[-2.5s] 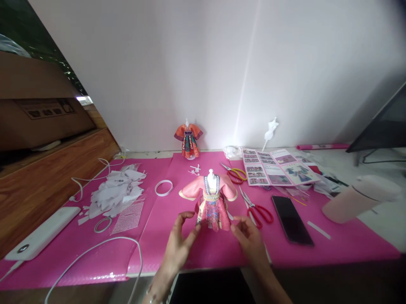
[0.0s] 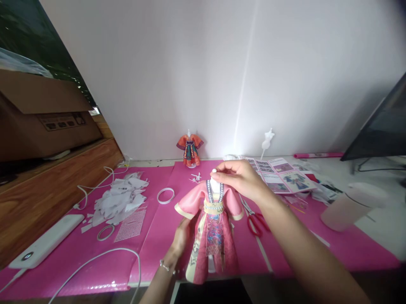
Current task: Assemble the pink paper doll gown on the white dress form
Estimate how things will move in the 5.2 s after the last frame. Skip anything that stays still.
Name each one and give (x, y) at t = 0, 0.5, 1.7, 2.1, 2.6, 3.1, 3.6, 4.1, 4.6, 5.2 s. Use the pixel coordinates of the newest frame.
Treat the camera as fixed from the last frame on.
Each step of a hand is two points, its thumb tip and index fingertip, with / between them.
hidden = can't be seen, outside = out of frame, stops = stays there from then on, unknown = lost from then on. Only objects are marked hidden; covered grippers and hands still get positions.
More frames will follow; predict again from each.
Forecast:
pink paper gown on white dress form: (214, 221) (218, 212) (213, 203) (213, 203) (216, 204) (214, 220) (212, 222) (211, 218) (209, 221) (209, 218)

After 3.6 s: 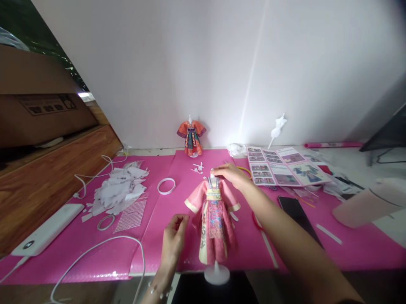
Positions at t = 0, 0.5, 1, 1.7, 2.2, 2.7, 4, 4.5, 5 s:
left hand: (187, 216)/(188, 220) (196, 223)/(196, 225) (200, 225)/(202, 227) (202, 220)/(205, 225) (205, 223)/(209, 227) (212, 220)/(207, 228) (208, 220)/(204, 229) (202, 229)/(197, 240) (196, 224)/(191, 234)

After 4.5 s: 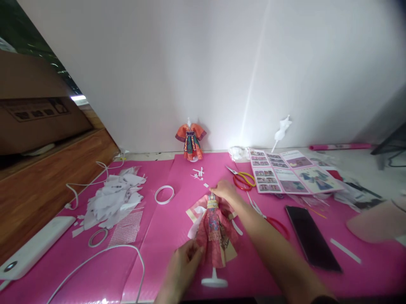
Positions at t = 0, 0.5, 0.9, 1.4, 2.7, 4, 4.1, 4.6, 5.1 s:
pink paper gown on white dress form: (213, 225) (213, 227) (212, 232) (212, 208) stops
left hand: (203, 246)/(198, 259) (196, 241)/(192, 253) (189, 232)/(186, 245) (187, 220)/(189, 222) (199, 211)/(200, 212) (197, 208)/(199, 208) (197, 208)/(199, 210) (198, 225)/(203, 224) (205, 230)/(200, 220)

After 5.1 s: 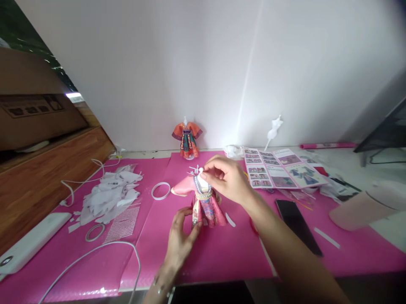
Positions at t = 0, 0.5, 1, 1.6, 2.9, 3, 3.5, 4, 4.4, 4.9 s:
left hand: (199, 221)/(195, 213) (197, 232)/(190, 219) (200, 222)/(190, 211) (194, 218)/(194, 221) (198, 220)/(199, 222) (196, 223)/(197, 225) (192, 232)/(193, 236) (205, 236)/(198, 239) (200, 224)/(191, 216) (195, 214)/(192, 214)
right hand: (203, 175)/(205, 176) (231, 207)/(228, 204) (221, 215)/(226, 220) (225, 211)/(228, 218) (220, 212)/(219, 213) (223, 212)/(221, 216) (230, 214)/(230, 223) (221, 224)/(224, 228) (224, 216)/(220, 217) (224, 207)/(226, 210)

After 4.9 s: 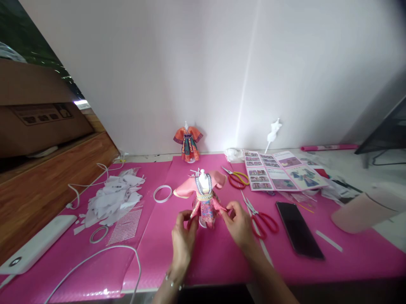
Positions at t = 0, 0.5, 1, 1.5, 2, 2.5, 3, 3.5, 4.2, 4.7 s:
pink paper gown on white dress form: (205, 200) (204, 200) (206, 201) (206, 202) (206, 201) (206, 202) (207, 201) (204, 202) (202, 208) (205, 214)
left hand: (196, 216)/(193, 216) (196, 218)/(199, 212) (203, 223)/(206, 213) (204, 224)/(208, 215) (206, 221)/(209, 220) (203, 226)/(203, 230) (204, 231)/(204, 232) (179, 225)/(179, 223) (189, 174)/(187, 162) (211, 179)/(205, 150)
right hand: (224, 209)/(226, 212) (221, 213)/(216, 206) (219, 217)/(209, 210) (218, 221)/(208, 206) (217, 220)/(214, 223) (223, 217)/(224, 214) (226, 217)/(220, 216) (227, 186)/(224, 180) (200, 165)/(203, 171) (202, 163)/(207, 171)

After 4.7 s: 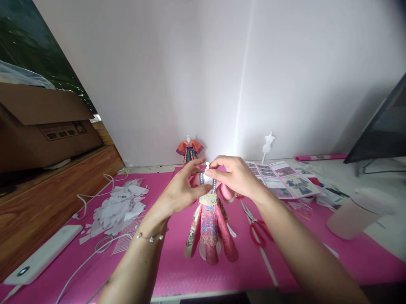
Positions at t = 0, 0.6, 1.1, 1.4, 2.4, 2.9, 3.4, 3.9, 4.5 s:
left hand: (212, 185)/(207, 161) (216, 186)/(210, 162) (188, 178)/(185, 178) (202, 197)/(204, 192) (205, 204)/(203, 200) (207, 201)/(203, 202) (209, 205)/(205, 201) (211, 207)/(205, 202) (211, 212)/(207, 198)
right hand: (205, 171)/(209, 178) (206, 173)/(210, 178) (209, 168)/(211, 174) (208, 168)/(210, 172) (197, 178)/(199, 182) (215, 185)/(214, 186) (210, 203)/(210, 208) (211, 207)/(215, 212) (209, 210)/(215, 213)

